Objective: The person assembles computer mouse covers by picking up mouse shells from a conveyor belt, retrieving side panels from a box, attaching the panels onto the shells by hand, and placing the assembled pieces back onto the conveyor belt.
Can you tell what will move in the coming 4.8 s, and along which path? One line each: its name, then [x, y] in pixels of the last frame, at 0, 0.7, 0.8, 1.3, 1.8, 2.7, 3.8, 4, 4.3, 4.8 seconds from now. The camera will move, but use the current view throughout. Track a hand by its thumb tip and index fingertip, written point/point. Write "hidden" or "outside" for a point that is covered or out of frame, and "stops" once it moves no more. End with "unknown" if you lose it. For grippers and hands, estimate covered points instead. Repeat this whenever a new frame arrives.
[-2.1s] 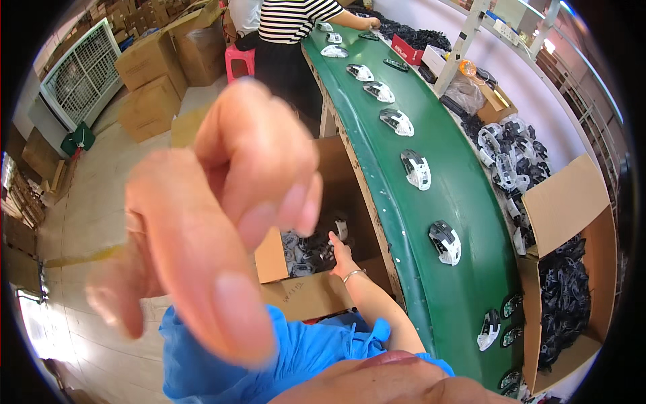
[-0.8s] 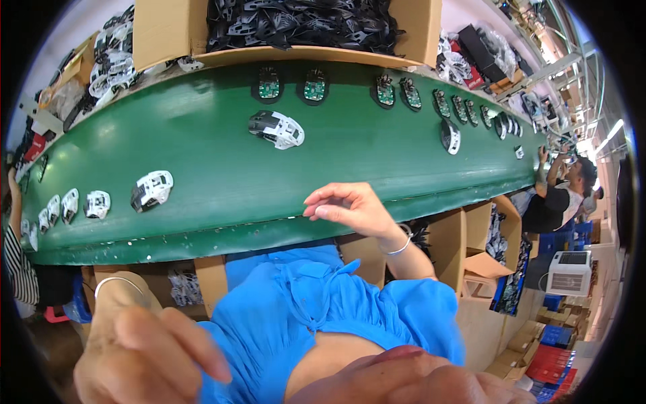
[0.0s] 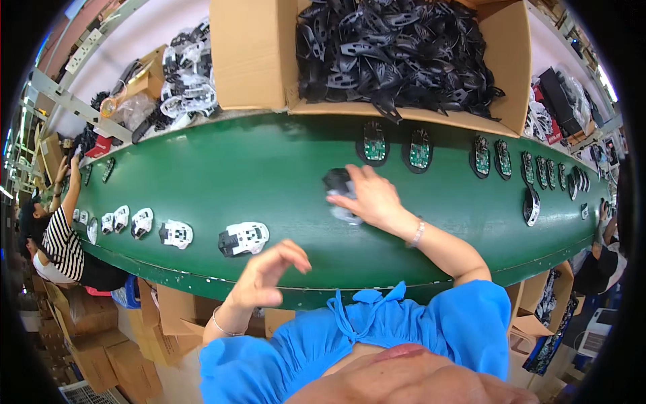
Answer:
white and black mouse shell: [343, 195] [304, 193] [304, 194] [331, 205] [346, 176] [348, 201] [343, 199] [346, 205] [353, 216] [371, 238]
black side panel: hidden [389, 96] [387, 99] [426, 105] [408, 177] [374, 197] [349, 203] [354, 208] [359, 219] [379, 243]
left hand: [273, 301]/[304, 272] [302, 189]/[269, 192] [310, 188]/[275, 193] [312, 211]/[333, 186] [362, 200]/[333, 165] [311, 191]/[342, 187] [351, 230]/[332, 195] [352, 235]/[329, 195] [354, 246]/[339, 204] [354, 261]/[345, 207]
right hand: [333, 202]/[350, 173] [382, 85]/[397, 93] [380, 90]/[394, 99] [427, 114]/[422, 117] [412, 181]/[410, 181] [377, 203]/[379, 206] [349, 210]/[355, 202] [351, 217]/[351, 194] [352, 226]/[350, 210] [369, 253]/[366, 232]

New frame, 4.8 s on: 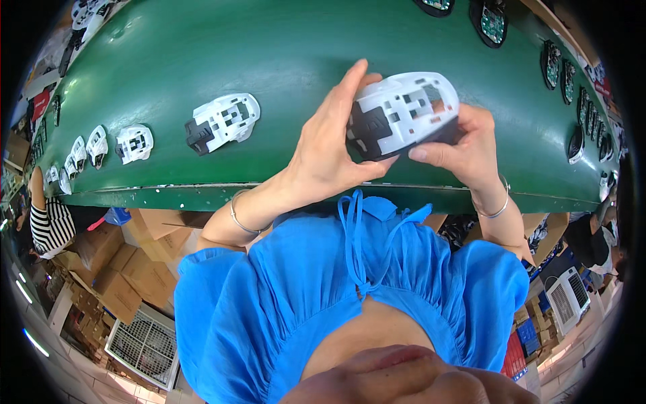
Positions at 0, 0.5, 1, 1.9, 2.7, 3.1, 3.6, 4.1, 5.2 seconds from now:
white and black mouse shell: [403, 114] [400, 141] [389, 133] [311, 112] [319, 91] [300, 99] [294, 81] [286, 91] [322, 114]
black side panel: [429, 140] [425, 171] hidden hidden hidden hidden hidden hidden hidden
black side panel: hidden hidden hidden hidden hidden [563, 27] [345, 74] [324, 86] [348, 151]
left hand: [384, 155]/[378, 72] [380, 170]/[372, 104] [352, 161]/[370, 96] [280, 98]/[327, 81] [285, 67]/[335, 64] [271, 73]/[311, 65] [254, 64]/[289, 52] [296, 103]/[286, 51] [321, 177]/[296, 67]
right hand: [411, 153]/[409, 118] [404, 178]/[413, 151] [411, 172]/[408, 148] [436, 117]/[447, 95] unknown

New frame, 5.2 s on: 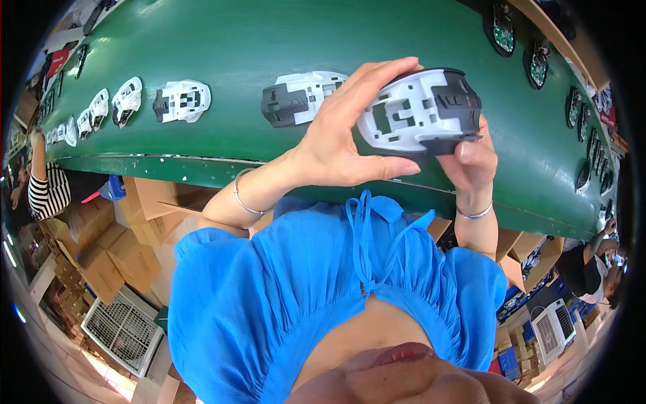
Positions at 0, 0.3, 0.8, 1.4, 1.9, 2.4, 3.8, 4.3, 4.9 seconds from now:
white and black mouse shell: [419, 111] [417, 108] [405, 108] [412, 110] [405, 136] [412, 119] [469, 112] [500, 115] [565, 163]
white and black mouse shell: [304, 98] [304, 98] [304, 98] [304, 98] [304, 98] [304, 98] [304, 98] [304, 98] [316, 82]
black side panel: [436, 147] [432, 148] [419, 150] [432, 152] [418, 170] [413, 155] hidden hidden hidden
left hand: [409, 167]/[414, 65] [404, 162]/[408, 72] [396, 164]/[400, 69] [389, 161]/[387, 77] [386, 191]/[389, 95] [377, 170]/[387, 71] [395, 159]/[417, 96] [318, 120]/[326, 65] [309, 108]/[311, 55]
right hand: [462, 147]/[438, 99] [449, 156]/[432, 112] [432, 159]/[426, 116] [434, 162]/[436, 119] [417, 178]/[420, 145] [435, 154]/[420, 121] [507, 101]/[491, 88] [530, 115]/[518, 103] [590, 155]/[596, 156]

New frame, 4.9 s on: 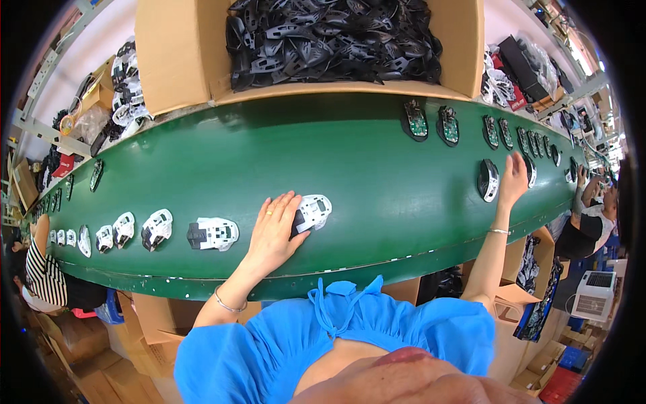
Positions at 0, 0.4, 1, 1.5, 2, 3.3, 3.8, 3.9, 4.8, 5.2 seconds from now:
white and black mouse shell: [306, 214] [298, 217] [290, 208] [293, 206] [289, 203] [192, 195] [194, 198] [190, 199] [267, 219] [261, 208]
black side panel: hidden hidden hidden [427, 105] [384, 115] [259, 184] [283, 176] [285, 184] [299, 169] [302, 196]
black side panel: hidden hidden hidden [422, 120] [373, 129] [240, 199] [231, 211] stops
left hand: [303, 234]/[299, 197] [299, 234]/[289, 198] [279, 224]/[279, 188] [286, 220]/[281, 187] [295, 222]/[280, 190] [186, 195]/[209, 164] [187, 199]/[205, 173] [184, 201]/[195, 171] [270, 218]/[280, 198] [245, 191]/[272, 186]
right hand: [509, 156]/[515, 151] [396, 65]/[393, 58] [404, 61]/[409, 57] [433, 95]/[414, 89] [381, 131]/[378, 102] [262, 197]/[251, 167] [293, 168]/[290, 160] [295, 174]/[290, 168] [304, 181]/[310, 182] [304, 195]/[312, 198]

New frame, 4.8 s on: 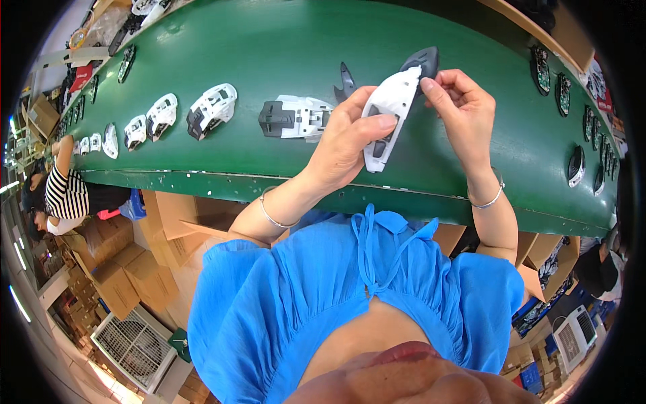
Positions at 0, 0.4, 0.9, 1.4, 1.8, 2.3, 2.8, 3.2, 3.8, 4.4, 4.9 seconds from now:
white and black mouse shell: [390, 118] [381, 100] [376, 101] [369, 97] [358, 91] [361, 94] [384, 121] [381, 139] [377, 147] [296, 89] [285, 79]
black side panel: [422, 66] [435, 101] [392, 94] [393, 97] [381, 91] [385, 99] [404, 145] [403, 163] [394, 169] hidden hidden
left hand: [387, 116]/[393, 93] [352, 73]/[379, 76] [344, 72]/[375, 75] [339, 72]/[360, 70] [384, 120]/[356, 72] [377, 136]/[351, 74] [369, 156]/[372, 89] [363, 168]/[366, 105] [359, 175]/[371, 112] [260, 76]/[310, 72] [250, 65]/[299, 68]
right hand: [428, 83]/[431, 86] [440, 102]/[447, 108] [400, 94]/[414, 105] [402, 91]/[422, 105] [386, 96]/[406, 107] [376, 105]/[370, 84] [398, 160]/[394, 129] [394, 173]/[400, 152] [403, 165]/[391, 136] [368, 124]/[350, 103] [377, 100]/[365, 86]

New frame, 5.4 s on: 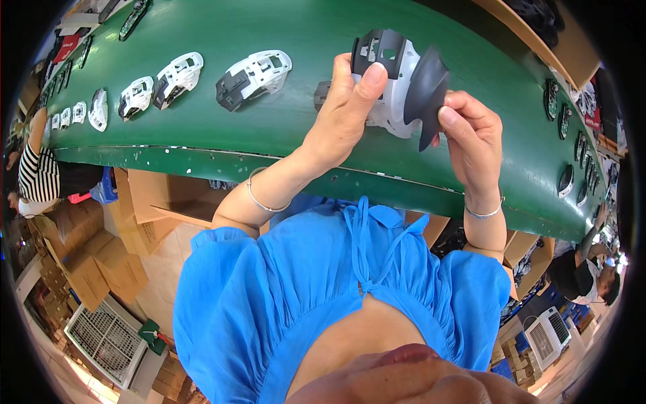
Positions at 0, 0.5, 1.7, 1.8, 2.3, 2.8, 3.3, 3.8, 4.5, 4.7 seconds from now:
white and black mouse shell: [389, 81] [387, 79] [400, 94] [398, 101] [398, 107] [390, 110] [393, 111] [386, 107] [370, 116] [364, 106]
black side panel: hidden hidden [396, 52] [403, 60] [410, 70] [402, 74] [402, 75] [396, 72] [378, 79] [374, 69]
black side panel: [427, 94] [435, 102] [420, 116] [418, 123] [417, 131] [406, 134] [407, 136] [408, 124] [387, 147] [379, 134]
left hand: [372, 64]/[380, 57] [420, 129]/[372, 66] [398, 146]/[383, 64] [387, 146]/[386, 68] [385, 156]/[389, 77] [385, 153]/[386, 75] [372, 158]/[383, 75] [370, 147]/[370, 74] [345, 166]/[351, 82] [345, 152]/[348, 73]
right hand: [445, 116]/[439, 105] [439, 121]/[445, 130] [435, 100]/[414, 81] [430, 116]/[410, 88] [433, 128]/[414, 95] [421, 138]/[406, 105] [428, 142]/[409, 100] [408, 139]/[401, 103] [405, 151]/[384, 127] [398, 131]/[379, 113]

